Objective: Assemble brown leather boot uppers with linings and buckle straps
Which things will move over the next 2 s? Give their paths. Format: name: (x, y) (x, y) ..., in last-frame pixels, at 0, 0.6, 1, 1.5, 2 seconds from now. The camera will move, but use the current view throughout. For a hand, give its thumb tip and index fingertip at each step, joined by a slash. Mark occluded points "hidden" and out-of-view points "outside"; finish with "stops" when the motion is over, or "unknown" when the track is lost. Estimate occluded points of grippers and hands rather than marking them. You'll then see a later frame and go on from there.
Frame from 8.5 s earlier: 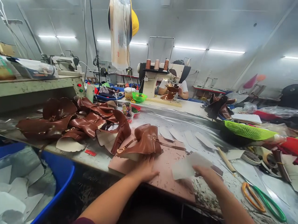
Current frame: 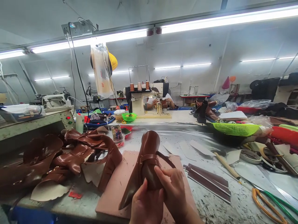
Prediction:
brown leather boot upper with buckle strap: (147, 167) (155, 164) (154, 164) (153, 162) (160, 162)
left hand: (150, 178)/(157, 172) (148, 177)/(159, 169) (149, 177)/(159, 171) (157, 180)/(162, 173) (155, 176)/(167, 170)

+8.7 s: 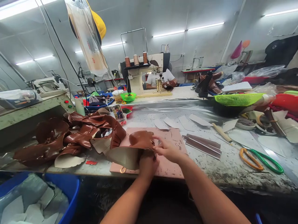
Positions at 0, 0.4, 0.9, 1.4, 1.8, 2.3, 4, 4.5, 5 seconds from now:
brown leather boot upper with buckle strap: (137, 148) (144, 143) (146, 144) (143, 142) (142, 141) (141, 141) (169, 155) (163, 157) (151, 159)
left hand: (156, 156)/(155, 159) (152, 152)/(151, 160) (153, 150)/(154, 147) (140, 146)/(146, 142) (140, 144)/(143, 140) (142, 149)/(147, 143) (154, 144)/(155, 140) (134, 177)/(142, 165) (138, 173)/(140, 165)
right hand: (157, 150)/(152, 138) (157, 157)/(149, 144) (158, 157)/(150, 145) (154, 164)/(140, 152) (155, 158)/(154, 143) (156, 156)/(149, 145) (190, 141)/(181, 143) (220, 139)/(222, 138) (167, 158)/(161, 156)

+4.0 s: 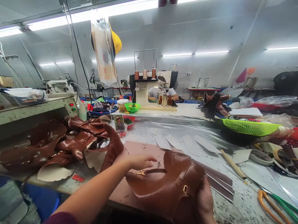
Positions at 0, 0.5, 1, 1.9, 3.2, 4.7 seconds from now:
brown leather boot upper with buckle strap: (171, 185) (163, 189) (149, 193) (148, 202) (141, 202) (148, 201)
left hand: (154, 169)/(156, 163) (126, 210)/(137, 193) (131, 211)/(135, 198) (146, 188)/(146, 182) (150, 183)/(155, 178) (158, 199)/(158, 192)
right hand: (199, 172)/(187, 172) (238, 178)/(240, 177) (171, 196)/(162, 192) (157, 191)/(157, 192) (159, 179)/(160, 178) (163, 193)/(155, 190)

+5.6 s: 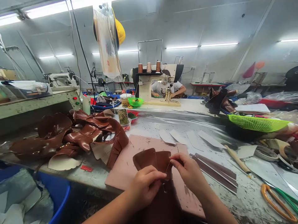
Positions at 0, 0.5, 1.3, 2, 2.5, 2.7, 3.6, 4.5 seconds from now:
brown leather boot upper with buckle strap: (159, 188) (159, 188) (157, 191) (158, 192) (158, 190) (161, 191) (161, 198) (162, 193)
left hand: (157, 182)/(168, 180) (157, 182)/(163, 178) (156, 181)/(162, 178) (154, 184)/(158, 181) (151, 182)/(157, 184) (153, 184)/(155, 186) (162, 186)/(161, 190) (164, 197)/(157, 202)
right hand: (171, 161)/(168, 163) (163, 170)/(164, 176) (161, 175)/(163, 175) (163, 180)/(159, 183) (164, 181)/(165, 181) (164, 180)/(167, 181) (167, 180)/(165, 182) (172, 190)/(169, 189)

